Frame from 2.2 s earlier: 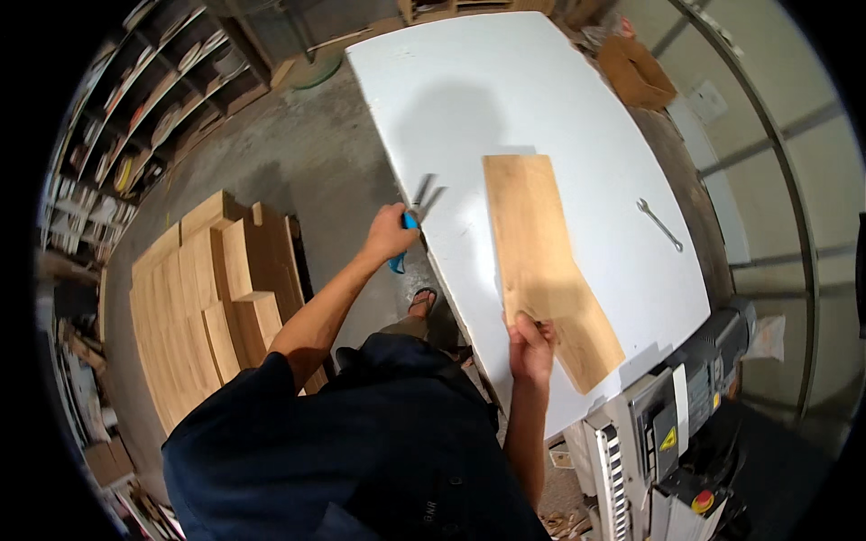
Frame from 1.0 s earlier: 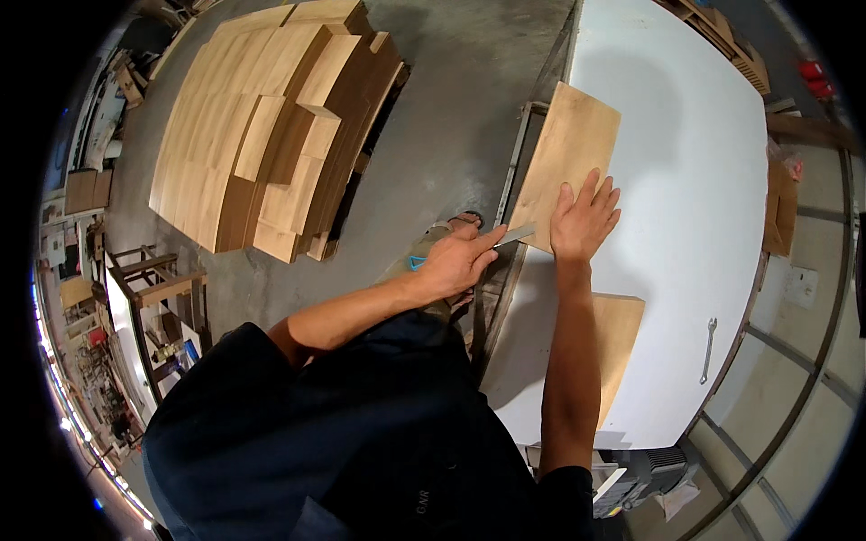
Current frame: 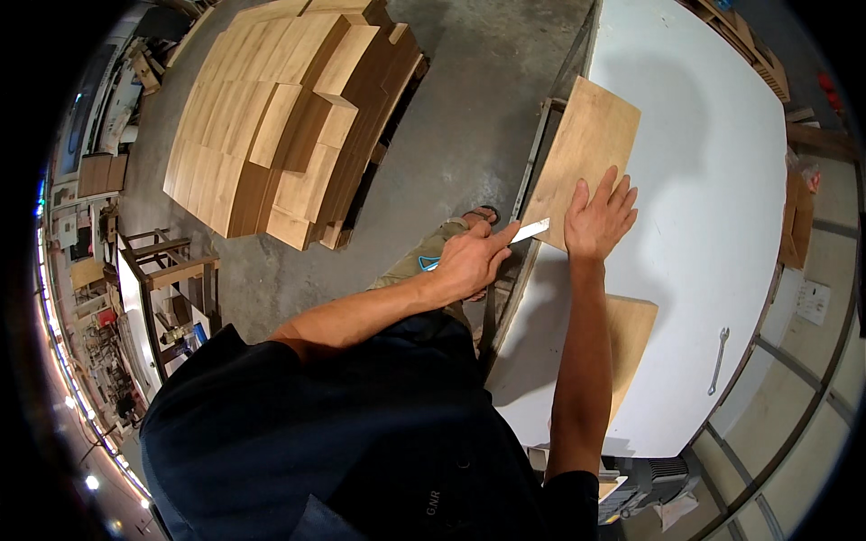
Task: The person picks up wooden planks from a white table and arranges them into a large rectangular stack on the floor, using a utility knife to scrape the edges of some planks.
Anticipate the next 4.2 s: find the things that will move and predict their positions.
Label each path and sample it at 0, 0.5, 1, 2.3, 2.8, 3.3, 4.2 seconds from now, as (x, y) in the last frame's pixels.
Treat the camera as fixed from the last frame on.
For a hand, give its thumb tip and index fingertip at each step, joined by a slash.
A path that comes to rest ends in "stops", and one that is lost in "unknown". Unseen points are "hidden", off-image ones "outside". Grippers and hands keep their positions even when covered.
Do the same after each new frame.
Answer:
blue-handled knife: (487, 246) (492, 239) (498, 221) (529, 136) (544, 100) (530, 80) (498, 173)
left hand: (507, 252)/(518, 223) (509, 245)/(519, 217) (515, 228)/(526, 202) (550, 145)/(557, 126) (565, 111)/(570, 93) (548, 87)/(554, 83) (504, 192)/(536, 179)

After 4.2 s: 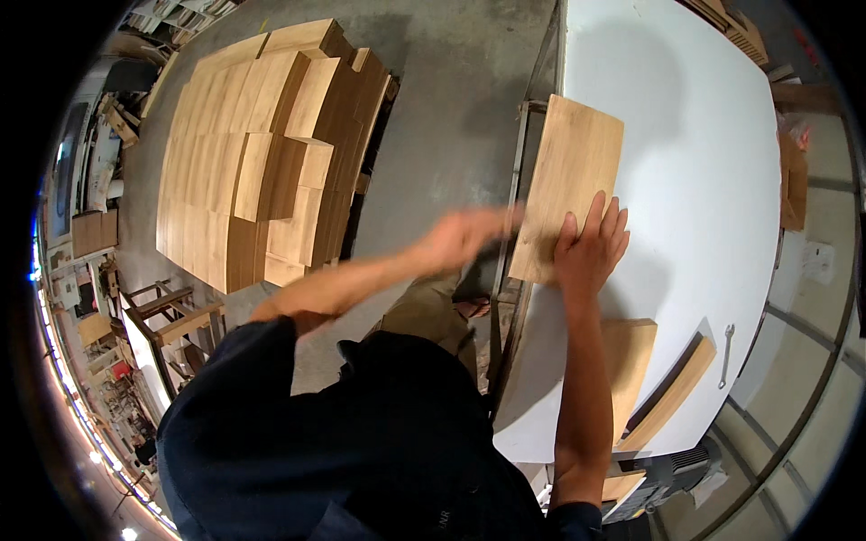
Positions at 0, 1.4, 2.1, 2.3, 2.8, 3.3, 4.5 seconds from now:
blue-handled knife: (474, 230) (478, 172) (452, 278) (443, 202) (591, 102) (609, 124) (609, 124)
wooden plank: (568, 189) (576, 192) (569, 191) (567, 194) (583, 261) (599, 362) (586, 356)
wooden plank: (673, 394) (673, 394) (673, 394) (673, 394) (673, 394) (673, 394) (677, 377)
left hand: (486, 233)/(517, 215) (502, 168)/(531, 143) (462, 323)/(497, 328) (460, 218)/(503, 206) (595, 102)/(620, 102) (601, 325)/(631, 300) (679, 319)/(702, 299)
right hand: (571, 217)/(603, 196) (577, 218)/(607, 197) (573, 221)/(601, 197) (540, 217)/(601, 200) (549, 330)/(611, 296) (569, 403)/(610, 405) (627, 399)/(631, 412)

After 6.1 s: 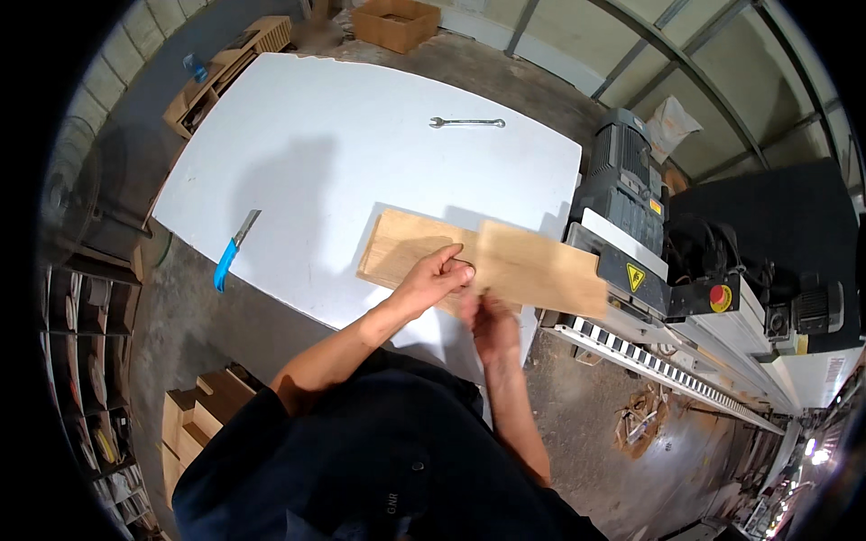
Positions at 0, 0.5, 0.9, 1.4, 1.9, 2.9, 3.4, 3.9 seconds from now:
stack of wooden planks: (426, 254) (453, 267) (445, 264) (437, 259) (438, 257) (437, 261) (441, 247) (432, 258)
wooden plank: (539, 268) (454, 262) hidden hidden hidden hidden hidden hidden
wooden plank: hidden hidden hidden (637, 304) (592, 267) (441, 246) hidden hidden
left hand: (466, 272)/(464, 255) (378, 246)/(364, 226) (396, 237)/(389, 236) (385, 234)/(379, 236) (386, 237)/(377, 233) (394, 236)/(382, 234) (379, 258)/(374, 216) (377, 277)/(359, 211)
right hand: (491, 290)/(481, 286) (511, 315)/(505, 320) (513, 284)/(505, 284) (500, 277)/(495, 272) (569, 273)/(555, 271) (495, 262)/(498, 270) (487, 287)/(519, 254) (483, 310)/(524, 259)

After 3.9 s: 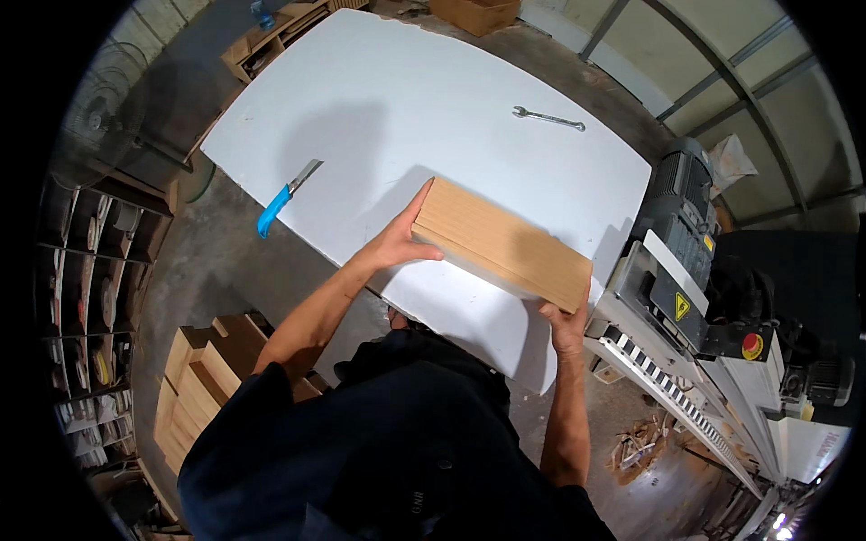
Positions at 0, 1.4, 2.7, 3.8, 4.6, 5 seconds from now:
stack of wooden planks: (503, 246) (495, 250) (474, 269) (238, 382) (232, 376) (227, 375)
left hand: (442, 253)/(435, 182) (431, 256)/(431, 180) (417, 301)/(403, 228) (260, 409)/(267, 406) (247, 405)/(265, 403) (243, 404)/(262, 401)
right hand: (540, 308)/(586, 267) (543, 320)/(570, 298) (551, 308)/(562, 278) (221, 354)/(223, 347) (218, 337)/(223, 333) (212, 337)/(217, 334)

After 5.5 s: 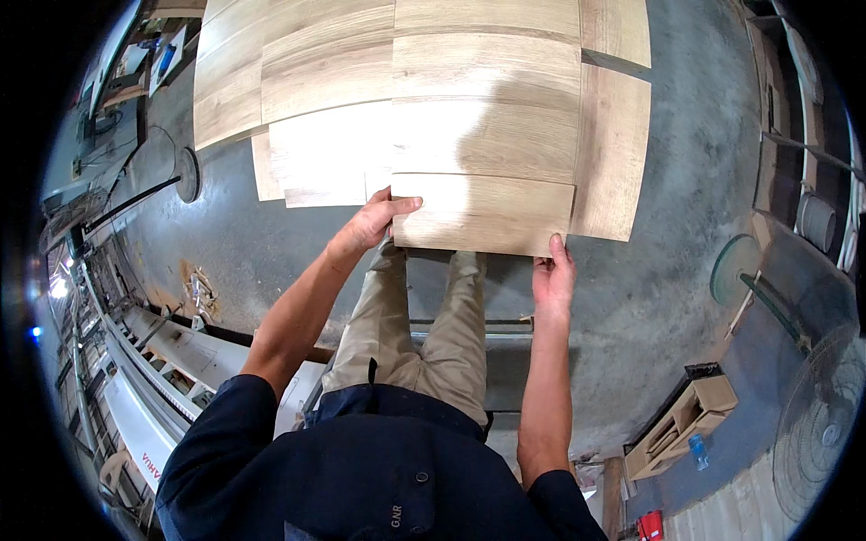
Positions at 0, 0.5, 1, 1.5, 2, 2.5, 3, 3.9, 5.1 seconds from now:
stack of wooden planks: (482, 214) (492, 216) (492, 216) (492, 216) (492, 216) (492, 216) (488, 209) (480, 212) (503, 214)
wooden plank: hidden (482, 212) (372, 219) (315, 157) (334, 142) (345, 140) stops
left hand: (420, 200)/(417, 191) (412, 211)/(406, 194) (316, 215)/(313, 199) (285, 157)/(284, 151) (301, 144)/(304, 145) (398, 229)/(391, 209) (447, 216)/(435, 204) (451, 206)/(435, 190) (489, 203)/(469, 146)
right hand: (557, 239)/(558, 231) (558, 246)/(570, 241) (458, 257)/(468, 240) (378, 190)/(379, 193) (389, 173)/(394, 166) (527, 264)/(516, 262) (579, 238)/(580, 233) (577, 228)/(563, 218) (569, 258)/(544, 214)

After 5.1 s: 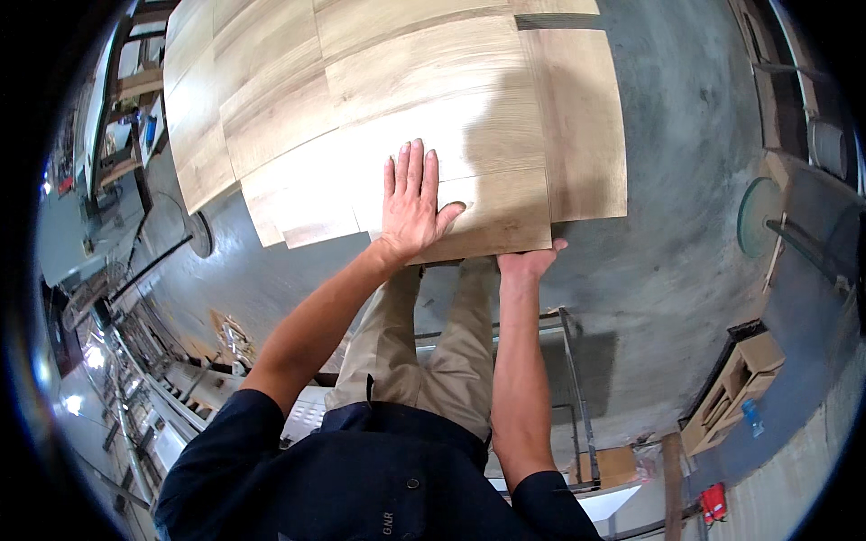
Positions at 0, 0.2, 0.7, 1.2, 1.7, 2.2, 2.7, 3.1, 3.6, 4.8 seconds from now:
stack of wooden planks: (476, 216) (480, 216) (461, 206) (457, 205) (456, 201) (492, 217) (460, 211) stops
wooden plank: hidden hidden hidden hidden hidden hidden (342, 516) (342, 516) (345, 511) (369, 491)
left hand: (465, 208)/(429, 154) (458, 204)/(425, 153) (441, 196)/(421, 148) (436, 193)/(413, 144) (433, 186)/(410, 138) (469, 183)/(444, 133) (378, 310)/(402, 301) (374, 309)/(387, 301) (360, 480)/(367, 476) (346, 439)/(358, 436)
right hand: (570, 244)/(535, 203) (571, 253)/(541, 215) (540, 247)/(518, 212) (538, 219)/(517, 196) (520, 217)/(502, 188) (535, 242)/(519, 219) (374, 384)/(370, 377) (356, 457)/(361, 449) (349, 499)/(354, 495) (380, 489)/(385, 483)

